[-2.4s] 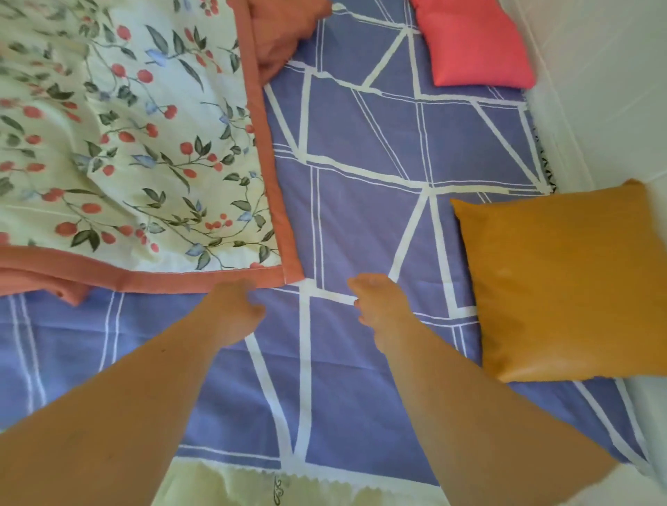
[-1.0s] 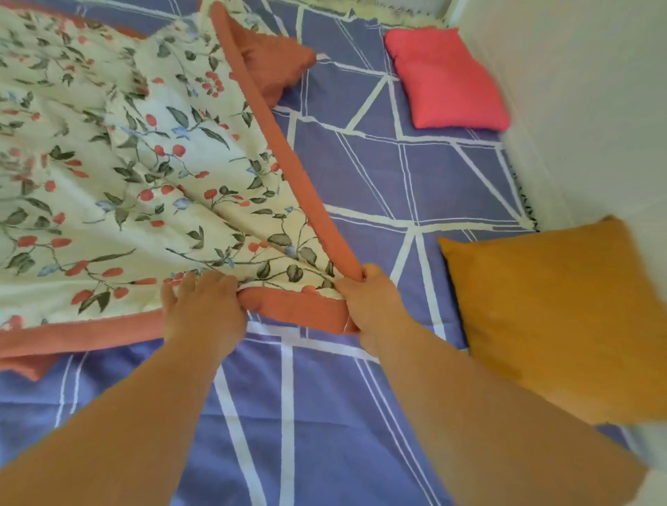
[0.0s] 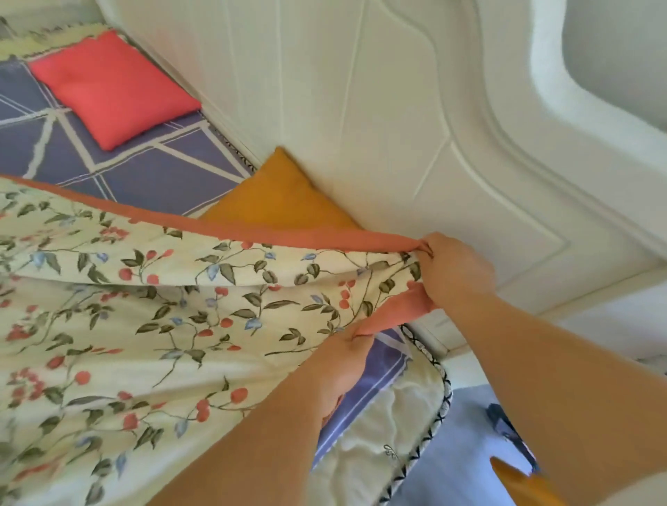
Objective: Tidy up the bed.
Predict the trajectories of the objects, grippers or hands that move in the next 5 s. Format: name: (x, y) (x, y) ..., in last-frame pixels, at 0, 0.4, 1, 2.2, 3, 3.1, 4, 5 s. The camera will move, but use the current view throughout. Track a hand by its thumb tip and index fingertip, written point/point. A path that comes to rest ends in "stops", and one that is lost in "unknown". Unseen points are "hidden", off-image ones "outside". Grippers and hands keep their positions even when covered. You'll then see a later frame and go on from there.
floral quilt with coral border: (156, 329) (124, 327) (2, 275) (126, 236) (88, 294) (73, 316) outside outside
left hand: (367, 329)/(385, 325) (309, 311)/(314, 291) (155, 277)/(156, 268) (214, 195)/(207, 184) (204, 368)/(198, 341) (190, 422)/(183, 406) outside outside
right hand: (423, 242)/(421, 245) (398, 273)/(397, 262) (205, 245)/(223, 221) (287, 203)/(294, 171) (333, 287)/(336, 256) (295, 318)/(291, 308) (126, 489)/(122, 465) outside

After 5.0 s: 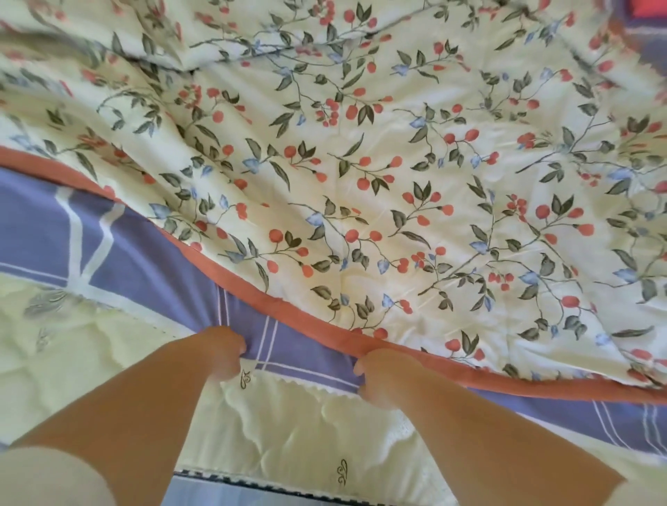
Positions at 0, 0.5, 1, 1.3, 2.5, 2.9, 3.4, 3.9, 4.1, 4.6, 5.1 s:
floral quilt with coral border: (375, 177) (375, 177) (234, 121) (244, 125) (181, 119) (194, 118) (156, 127) (230, 99) stops
left hand: (228, 354)/(233, 355) (149, 247)/(154, 234) (73, 177)/(85, 162) (39, 194)/(56, 203) outside outside outside outside outside outside outside
right hand: (370, 388)/(363, 376) (227, 263)/(234, 234) (193, 246)/(204, 214) (197, 264)/(200, 220) outside outside outside outside outside outside outside

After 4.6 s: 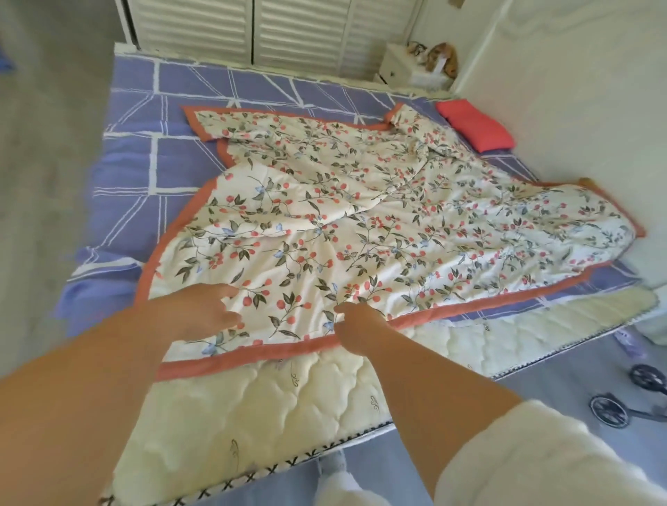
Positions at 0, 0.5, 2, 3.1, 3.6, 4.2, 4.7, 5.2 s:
floral quilt with coral border: (370, 219) (370, 219) (370, 219) (370, 219) (370, 219) (370, 219) (282, 117) (251, 46)
left hand: (239, 314)/(236, 289) (201, 337)/(215, 304) outside/(21, 248) (55, 11)/(76, 17) (117, 12)/(134, 19) (177, 67)/(187, 71) (200, 117)/(210, 111) (212, 54)/(211, 59)
right hand: (342, 327)/(335, 320) (296, 352)/(303, 323) (47, 388)/(105, 365) (128, 78)/(151, 78) (155, 62)/(171, 71) (186, 101)/(199, 112) (184, 129)/(195, 138) (184, 89)/(205, 102)

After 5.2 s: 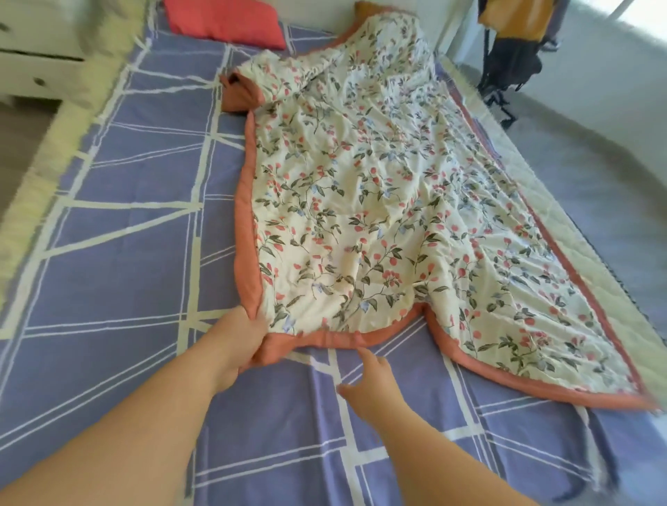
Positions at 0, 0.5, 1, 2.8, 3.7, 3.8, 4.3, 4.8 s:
floral quilt with coral border: (391, 209) (429, 208) (449, 264) (418, 189) stops
left hand: (268, 312)/(276, 316) (207, 231)/(183, 229) outside outside outside outside outside outside
right hand: (341, 381)/(359, 342) (264, 351)/(364, 293) (270, 401)/(251, 352) outside outside outside outside outside

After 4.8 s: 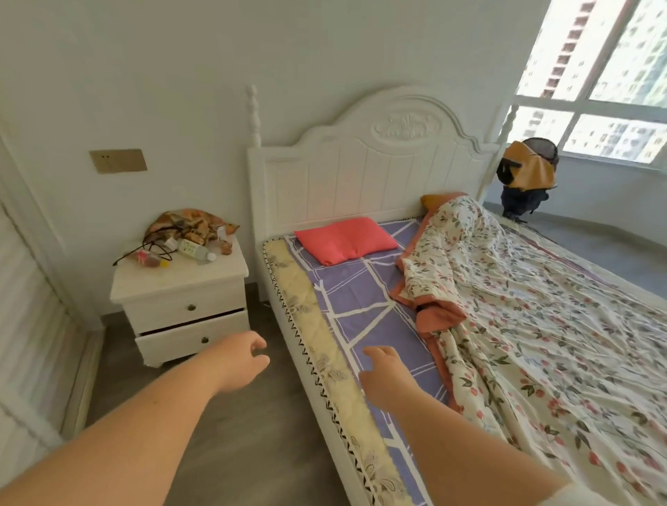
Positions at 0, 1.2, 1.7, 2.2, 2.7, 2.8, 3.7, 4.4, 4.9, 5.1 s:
floral quilt with coral border: (542, 323) (542, 323) (542, 323) (542, 323) (542, 323) (542, 323) (542, 323) (398, 216) (359, 177) (356, 183)
purple bed sheet with white lines: (370, 313) (370, 313) (370, 313) (366, 304) (357, 296) (360, 297) (371, 389) stops
left hand: (267, 353)/(266, 339) (296, 214)/(297, 216) (290, 232)/(289, 229) (293, 244)/(297, 238) (278, 238)/(281, 236) (275, 242)/(276, 238) (337, 281)/(351, 268) (363, 236)/(361, 242) (322, 189)/(328, 193) (305, 192)/(310, 194)
right hand: (363, 371)/(363, 348) (339, 238)/(346, 236) (307, 254)/(317, 255) (308, 268)/(312, 270) (297, 264)/(297, 266) (293, 262)/(296, 266) (375, 289)/(383, 290) (351, 239)/(348, 236) (312, 192)/(310, 191) (308, 198)/(315, 199)

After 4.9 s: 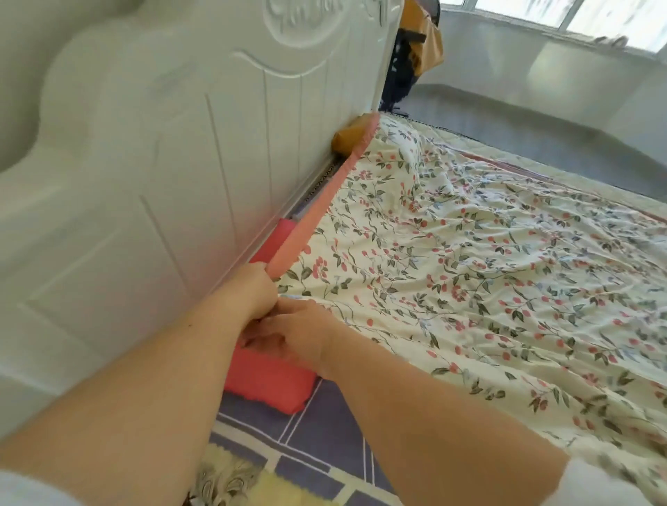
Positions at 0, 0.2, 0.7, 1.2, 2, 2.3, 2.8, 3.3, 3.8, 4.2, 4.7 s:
floral quilt with coral border: (479, 271) (452, 283) (416, 312) (503, 351) outside outside outside outside (539, 330) stops
left hand: (263, 282)/(274, 276) (204, 311)/(210, 296) (173, 342)/(185, 317) (242, 363)/(253, 349) outside outside outside outside outside outside outside
right hand: (258, 332)/(244, 326) (252, 352)/(259, 325) (257, 439)/(270, 389) (360, 453)/(367, 408) outside outside outside outside outside outside outside

